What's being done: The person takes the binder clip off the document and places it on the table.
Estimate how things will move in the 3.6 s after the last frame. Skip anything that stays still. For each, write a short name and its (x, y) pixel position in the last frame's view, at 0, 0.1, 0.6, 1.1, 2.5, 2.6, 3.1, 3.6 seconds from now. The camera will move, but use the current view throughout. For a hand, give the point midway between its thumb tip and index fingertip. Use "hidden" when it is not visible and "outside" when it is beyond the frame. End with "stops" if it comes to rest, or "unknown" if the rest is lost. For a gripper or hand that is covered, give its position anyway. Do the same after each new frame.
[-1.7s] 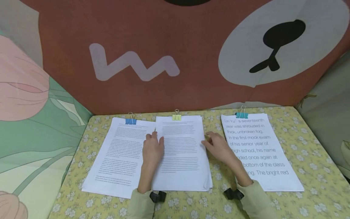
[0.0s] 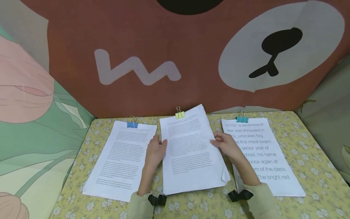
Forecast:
yellow binder clip: (180, 114) (180, 113) (180, 109) (180, 111) (186, 113) stops
left hand: (164, 138) (165, 138) (169, 132) (172, 135) (175, 134) stops
right hand: (212, 140) (213, 140) (214, 139) (213, 141) (211, 108) (206, 106) (190, 102) (185, 106)

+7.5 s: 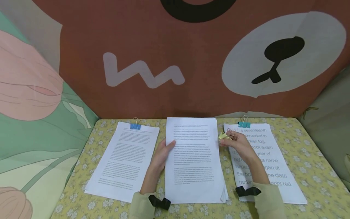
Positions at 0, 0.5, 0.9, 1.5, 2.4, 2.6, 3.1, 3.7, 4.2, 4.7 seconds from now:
yellow binder clip: (223, 136) (223, 138) (221, 141) (219, 146) (216, 151) stops
left hand: (177, 137) (175, 138) (171, 137) (171, 137) (165, 143) (163, 145) (162, 144) (164, 141) (196, 143) (229, 156)
right hand: (224, 140) (222, 141) (220, 146) (220, 151) (220, 152) (221, 151) (223, 152) (233, 145) (259, 139) (278, 146)

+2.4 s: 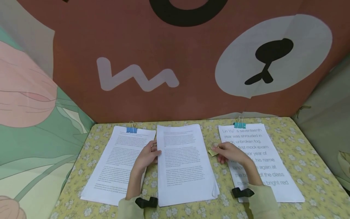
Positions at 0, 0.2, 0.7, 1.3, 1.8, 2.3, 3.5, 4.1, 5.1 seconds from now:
large-print paper stack: (258, 160) (258, 160) (258, 160) (258, 160) (258, 160) (258, 160) (258, 160) (257, 161) (250, 153)
teal binder clip: (240, 125) (240, 125) (240, 125) (240, 125) (240, 125) (240, 125) (240, 125) (240, 125) (236, 109)
left hand: (161, 146) (159, 148) (159, 146) (160, 143) (192, 145) (225, 157) (233, 161) (233, 166) (227, 155)
right hand: (216, 153) (217, 152) (219, 153) (229, 145) (254, 138) (273, 145) (279, 147) (275, 153) (270, 139)

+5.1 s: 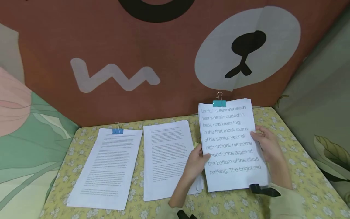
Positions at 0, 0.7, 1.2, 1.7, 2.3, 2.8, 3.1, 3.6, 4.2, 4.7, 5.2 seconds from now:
large-print paper stack: (231, 144) (206, 149) (195, 156) (197, 161) (189, 164) (189, 162) (189, 162) (191, 161) (193, 160) (197, 160) (208, 158)
teal binder clip: (219, 103) (193, 106) (186, 112) (183, 119) (182, 120) (187, 118) (188, 118) (189, 119) (189, 117) (198, 99) (222, 107)
left hand: (212, 149) (188, 138) (177, 139) (177, 140) (178, 140) (179, 140) (179, 140) (180, 141) (184, 154) (187, 157) (195, 147)
right hand: (251, 130) (228, 133) (217, 143) (218, 144) (221, 119) (186, 109) (184, 108) (189, 112) (189, 108) (201, 92) unknown

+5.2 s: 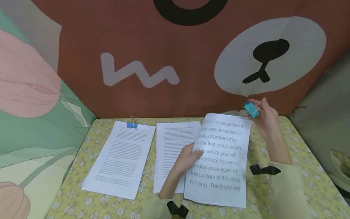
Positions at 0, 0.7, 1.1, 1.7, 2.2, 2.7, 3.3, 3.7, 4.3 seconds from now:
large-print paper stack: (220, 158) (237, 154) (241, 156) (243, 160) (246, 160) stops
teal binder clip: (237, 110) (272, 124) (272, 132) (273, 137) (273, 138) (272, 143) (274, 145) (274, 149) (275, 150)
left hand: (207, 147) (216, 142) (220, 144) (228, 150) (227, 157) (224, 161) (223, 161) (223, 161) (217, 150)

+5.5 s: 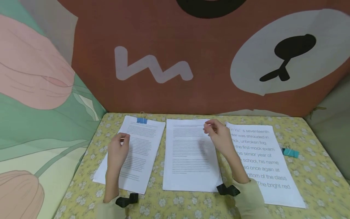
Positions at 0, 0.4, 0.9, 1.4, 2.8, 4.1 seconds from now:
small-print paper stack with blue clip: (133, 153) (133, 153) (133, 153) (133, 153) (140, 143) (186, 136)
left hand: (130, 136) (118, 141) (110, 146) (108, 148) (118, 143) (166, 133)
right hand: (207, 124) (177, 134) (160, 147) (157, 150) (165, 146) (212, 136)

